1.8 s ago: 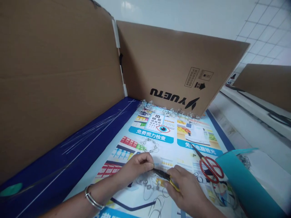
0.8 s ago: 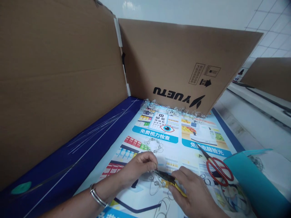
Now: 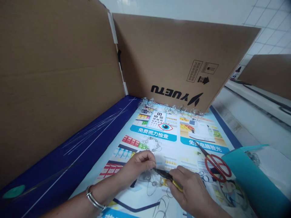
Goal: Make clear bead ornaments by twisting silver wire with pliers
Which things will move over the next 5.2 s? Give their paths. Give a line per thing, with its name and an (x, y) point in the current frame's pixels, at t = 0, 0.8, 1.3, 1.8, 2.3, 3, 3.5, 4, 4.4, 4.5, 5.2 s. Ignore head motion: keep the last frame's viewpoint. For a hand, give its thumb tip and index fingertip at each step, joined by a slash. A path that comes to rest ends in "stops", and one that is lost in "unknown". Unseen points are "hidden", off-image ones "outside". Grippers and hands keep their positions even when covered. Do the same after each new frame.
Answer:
yellow-handled pliers: (171, 179) (174, 174) (176, 176) (177, 176) (178, 175) (179, 175) (176, 173) (177, 170) stops
clear bead and silver wire ornament: (150, 177) (148, 173) (149, 172) (149, 174) (149, 174) (148, 173) (148, 170) (151, 173) (152, 176) (152, 176) (153, 178)
left hand: (156, 162)/(154, 165) (152, 156)/(149, 162) (150, 155)/(147, 161) (150, 156)/(147, 162) (150, 158)/(149, 164) (149, 157)/(147, 161) (148, 154)/(146, 160) (150, 158)/(147, 164) (150, 159)/(147, 166) (150, 158)/(147, 166) (153, 161)/(151, 166)
right hand: (170, 182)/(171, 180) (171, 177)/(171, 174) (174, 182)/(174, 178) (175, 181)/(173, 176) (176, 180)/(173, 174) (178, 181)/(176, 176) (176, 186)/(172, 166) (169, 180)/(166, 167) (157, 183)/(155, 171) (157, 182)/(156, 171) (160, 182)/(158, 172)

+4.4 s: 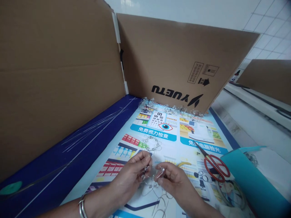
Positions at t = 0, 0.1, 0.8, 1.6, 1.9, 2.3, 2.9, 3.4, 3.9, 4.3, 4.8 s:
clear bead and silver wire ornament: (153, 173) (153, 173) (154, 176) (158, 172) (158, 172) (159, 175) (158, 175) (158, 175) (159, 174) (159, 173) (160, 171)
left hand: (151, 157)/(148, 163) (151, 156)/(149, 164) (154, 159)/(152, 164) (154, 157)/(153, 163) (154, 159)/(153, 163) (155, 160)/(154, 164) (153, 160)/(154, 164) (153, 161)/(154, 166) (152, 158)/(154, 162) (153, 163)/(154, 169) (155, 165)/(154, 171)
right hand: (158, 180)/(156, 169) (158, 180)/(157, 169) (161, 180)/(159, 170) (163, 184)/(162, 164) (164, 186)/(161, 164) (161, 189)/(161, 164) (161, 187)/(161, 165) (162, 185)/(161, 166) (173, 167)/(164, 167) (167, 181)/(164, 166) (167, 177)/(167, 162)

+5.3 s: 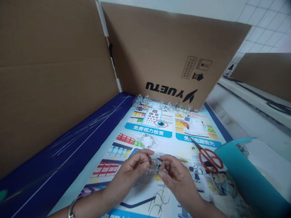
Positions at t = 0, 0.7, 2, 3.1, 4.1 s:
right hand: (161, 173)/(161, 158) (160, 172)/(161, 158) (159, 169)/(157, 164) (161, 172)/(161, 173) (160, 171)/(159, 174)

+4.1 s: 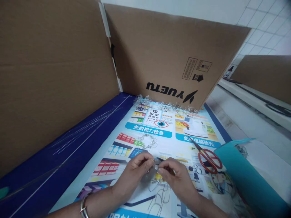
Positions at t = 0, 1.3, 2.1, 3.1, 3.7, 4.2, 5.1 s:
yellow-handled pliers: (172, 164) (172, 164) (172, 164) (172, 164) (172, 163) (179, 156) (166, 170)
clear bead and silver wire ornament: (155, 171) (154, 173) (151, 176) (148, 172) (147, 170) (146, 171) (146, 173)
left hand: (153, 160)/(152, 164) (157, 164)/(153, 166) (153, 160)/(152, 168) (150, 158)/(149, 163) (149, 156)/(147, 161) (146, 154)/(146, 162) (149, 159)/(149, 163)
right hand: (160, 170)/(160, 173) (161, 170)/(157, 172) (161, 171)/(157, 174) (169, 167)/(166, 159) (176, 168)/(171, 164) (174, 157)/(176, 159) (162, 173)/(166, 171)

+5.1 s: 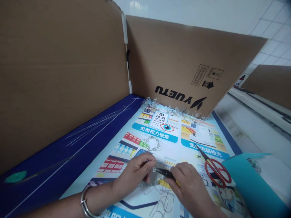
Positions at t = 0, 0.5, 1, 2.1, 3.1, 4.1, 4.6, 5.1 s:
clear bead and silver wire ornament: (151, 176) (151, 179) (152, 180) (154, 178) (155, 179) stops
left hand: (155, 162)/(155, 166) (156, 164)/(155, 170) (156, 164)/(156, 171) (156, 167)/(156, 175) (158, 168)/(157, 170) (157, 169)/(156, 177) stops
right hand: (168, 179)/(172, 177) (168, 179)/(173, 181) (170, 179)/(174, 182) (171, 180)/(175, 182) (173, 178)/(177, 181) (172, 181)/(175, 182) (172, 181)/(175, 183) (172, 182)/(175, 184)

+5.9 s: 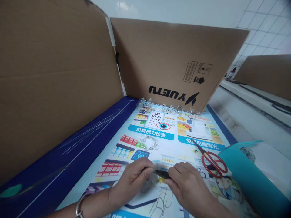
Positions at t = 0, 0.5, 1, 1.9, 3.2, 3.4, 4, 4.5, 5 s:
yellow-handled pliers: (170, 176) (170, 176) (170, 175) (187, 183) (184, 179) (183, 179) (183, 175) (178, 179) (178, 179)
clear bead and silver wire ornament: (151, 179) (151, 178) (151, 178) (150, 172) (150, 178) (149, 178) (149, 180) stops
left hand: (151, 168)/(152, 175) (152, 167)/(152, 174) (153, 166)/(152, 173) (150, 159)/(149, 163) (150, 164)/(151, 168) (148, 164)/(150, 168) (152, 166)/(152, 168) (152, 172)/(160, 165) (147, 168)/(152, 165)
right hand: (168, 179)/(171, 182) (168, 178)/(171, 181) (168, 178)/(170, 180) (184, 188)/(188, 182) (187, 180)/(187, 183) (188, 181)/(187, 185) (185, 179)/(187, 180) (170, 182)/(173, 183) (169, 182)/(172, 187)

